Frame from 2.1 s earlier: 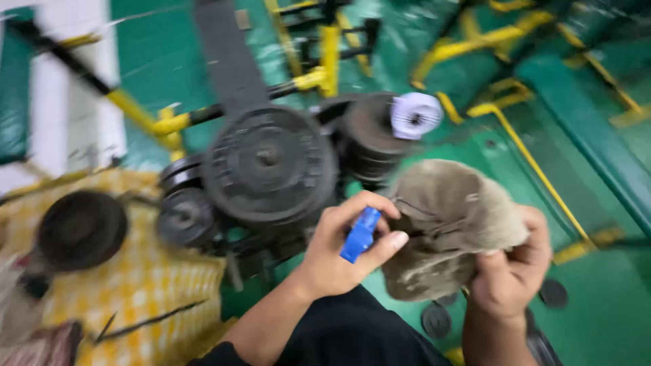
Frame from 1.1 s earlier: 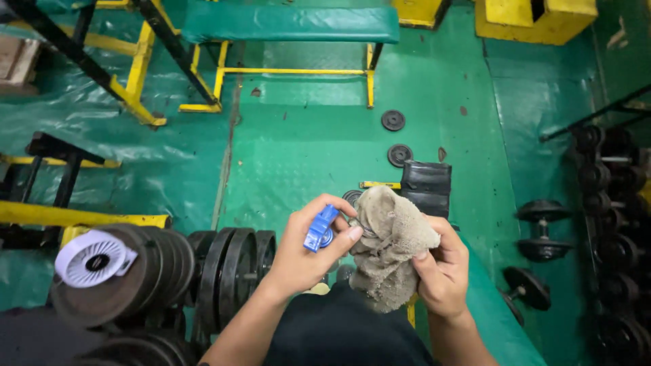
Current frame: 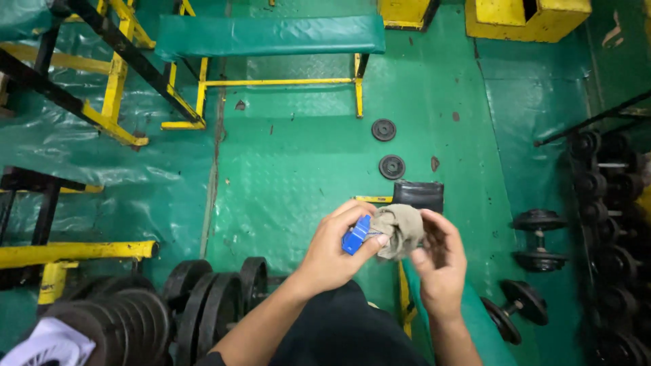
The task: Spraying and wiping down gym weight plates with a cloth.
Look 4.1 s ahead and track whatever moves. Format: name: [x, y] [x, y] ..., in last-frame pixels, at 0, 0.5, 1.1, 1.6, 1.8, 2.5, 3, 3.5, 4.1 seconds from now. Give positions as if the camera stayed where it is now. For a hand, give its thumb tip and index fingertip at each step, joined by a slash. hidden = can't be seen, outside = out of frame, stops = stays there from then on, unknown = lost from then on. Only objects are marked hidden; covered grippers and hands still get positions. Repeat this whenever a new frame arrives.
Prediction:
spray bottle with blue nozzle: [356, 235] [359, 227] [359, 245] [352, 259] [333, 260] [312, 245] [310, 233] [317, 226] [304, 196]
beige cleaning cloth: [397, 230] [405, 248] [383, 243] [361, 249] [370, 280] [356, 267] [351, 261] [352, 255] [374, 240]
small black weight plate: [346, 213] [346, 213] [346, 213] [346, 213] [346, 213] [346, 213] [339, 182] [341, 157] outside
left hand: [385, 239]/[372, 225] [386, 240]/[373, 223] [377, 250]/[372, 237] [363, 266]/[364, 248] [344, 261]/[342, 251] [325, 241]/[320, 237] [321, 231]/[317, 223] [329, 223]/[324, 218] [321, 192]/[319, 195]
right hand: [418, 242]/[430, 210] [411, 246]/[414, 231] [395, 246]/[393, 226] [371, 259]/[362, 256] [374, 275]/[369, 271] [352, 255]/[361, 248] [357, 248]/[357, 252] [353, 242]/[358, 238] [365, 218]/[360, 210]

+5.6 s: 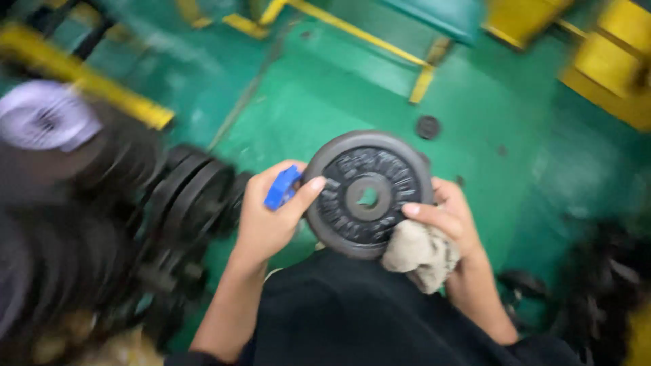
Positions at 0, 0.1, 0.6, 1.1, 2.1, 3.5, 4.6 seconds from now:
spray bottle with blue nozzle: [283, 189] [256, 195] [114, 308] [91, 337] [92, 325] [79, 351] [114, 362]
beige cleaning cloth: [421, 254] [408, 242] [288, 234] [212, 242] [205, 234] [144, 233] [150, 218]
small black weight plate: [368, 196] [346, 191] [199, 246] [139, 275] [133, 277] [135, 277] [132, 272]
left hand: [321, 183]/[315, 186] [296, 184]/[290, 187] [143, 277]/[140, 284] [100, 310]/[109, 318] [97, 300]/[73, 306] [103, 331]/[39, 352] [118, 295]/[123, 310]
right hand: [410, 209]/[397, 189] [389, 194]/[375, 168] [245, 207]/[228, 200] [162, 233]/[154, 225] [157, 246]/[178, 212] [189, 259]/[157, 241] [181, 226]/[161, 210]

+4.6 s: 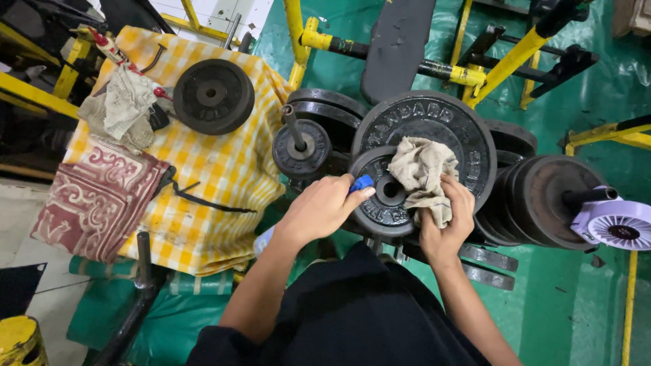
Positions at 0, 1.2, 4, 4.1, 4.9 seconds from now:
spray bottle with blue nozzle: [315, 210] [335, 203] [310, 190] [309, 189] [316, 203]
beige cleaning cloth: [424, 177] [449, 181] [380, 176] [380, 176] [366, 185]
small black weight plate: [389, 190] [365, 197] [365, 197] [365, 197] [376, 178]
left hand: [370, 191]/[348, 195] [416, 200]/[377, 201] [361, 178]/[348, 154] [359, 178]/[347, 154] [340, 163]/[331, 164]
right hand: [425, 202]/[439, 183] [474, 195]/[469, 173] [519, 335]/[513, 317] [514, 325]/[508, 307] [364, 235]/[352, 207]

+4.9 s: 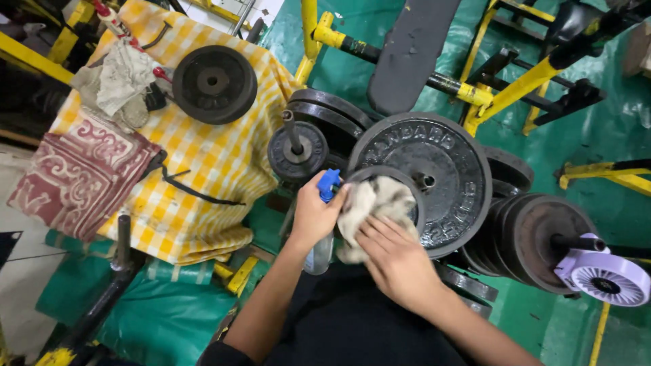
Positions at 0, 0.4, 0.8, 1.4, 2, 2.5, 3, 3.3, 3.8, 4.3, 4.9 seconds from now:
spray bottle with blue nozzle: [321, 224] [323, 227] [324, 222] [327, 229] [328, 229] [333, 229] stops
beige cleaning cloth: [374, 211] [377, 193] [379, 211] [367, 189] [373, 210] [379, 208] [381, 217] [397, 248] [388, 237] [403, 219] [405, 224]
small black weight plate: [384, 203] [383, 211] [384, 206] [385, 212] [387, 207] [388, 209] [391, 215] stops
left hand: [348, 186]/[339, 186] [349, 193]/[344, 185] [349, 187]/[342, 185] [349, 190]/[344, 187] [351, 188]/[344, 190] [354, 189]/[348, 190] [358, 192]/[353, 195] [358, 193]/[350, 196] [357, 190]/[349, 193] [357, 191]/[351, 194] [359, 191]/[356, 193]
right hand: [368, 261]/[358, 232] [356, 222]/[362, 195] [375, 225]/[376, 198] [370, 220]/[372, 188] [372, 241]/[367, 221] [362, 223]/[367, 198] [362, 239]/[365, 210] [404, 280]/[395, 248] [373, 270]/[365, 240] [367, 229]/[368, 201] [365, 220]/[369, 193]

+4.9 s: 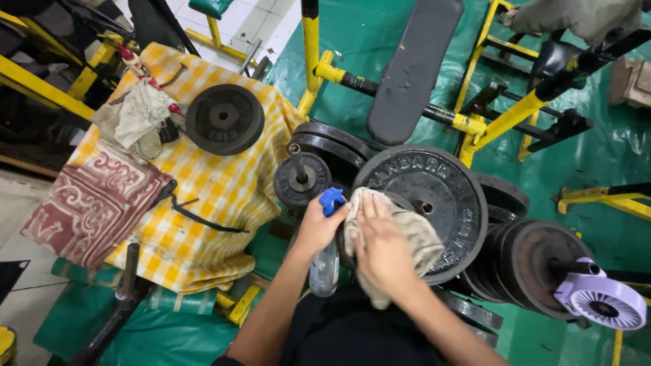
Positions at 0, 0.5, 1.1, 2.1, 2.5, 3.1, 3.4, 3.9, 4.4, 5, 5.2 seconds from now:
spray bottle with blue nozzle: [325, 246] [325, 245] [329, 244] [326, 230] [305, 211] [314, 194] [319, 232] [327, 231] [328, 240] [324, 228] [329, 243]
beige cleaning cloth: [394, 238] [419, 260] [374, 251] [396, 241] [391, 238] [393, 242] [403, 197] [389, 195] [386, 263] [369, 253] [394, 269]
left hand: [350, 206]/[347, 207] [349, 202]/[343, 206] [351, 205]/[348, 205] [348, 202]/[338, 203] [362, 185]/[347, 190] [393, 180]/[365, 186] [351, 203]/[339, 205] [346, 198]/[338, 199] [349, 200]/[343, 205] [343, 199]/[341, 196] [345, 199]/[340, 200]
right hand: [356, 233]/[359, 207] [441, 243]/[437, 237] [367, 292]/[360, 251] [391, 267]/[394, 237] [386, 269]/[392, 237] [386, 271]/[392, 242] [393, 232]/[403, 203] [378, 220]/[389, 189] [381, 304]/[367, 260] [358, 281]/[348, 249] [399, 303]/[382, 267]

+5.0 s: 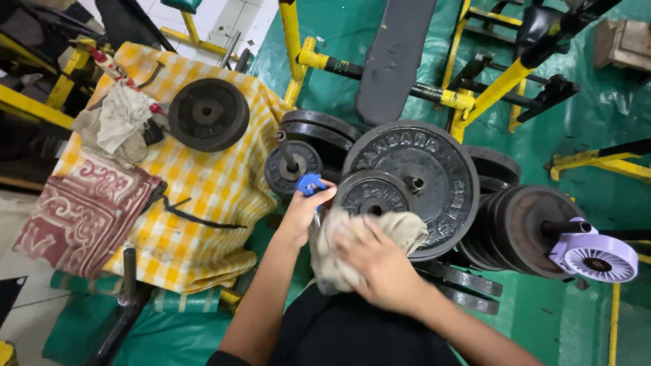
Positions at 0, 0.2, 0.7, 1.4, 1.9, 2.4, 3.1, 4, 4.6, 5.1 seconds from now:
spray bottle with blue nozzle: [316, 222] [322, 236] [306, 241] [317, 245] [313, 246] [315, 242] [321, 247] [322, 238] stops
beige cleaning cloth: [361, 244] [388, 258] [404, 244] [384, 207] [397, 242] [404, 238] [378, 229] [411, 242] [390, 189] [380, 241]
left hand: [333, 191]/[332, 188] [335, 191]/[331, 192] [321, 193]/[327, 216] [319, 187]/[331, 201] [341, 204]/[333, 212] [338, 199]/[333, 205] [338, 198]/[334, 207] [341, 195]/[337, 208] stops
right hand: [351, 272]/[338, 241] [396, 291]/[375, 257] [405, 260]/[407, 240] [336, 221]/[336, 190] [400, 279]/[374, 242] [401, 267]/[389, 226] [353, 255]/[342, 209] [417, 270]/[405, 233] [409, 184]/[412, 156] [376, 275]/[358, 248]

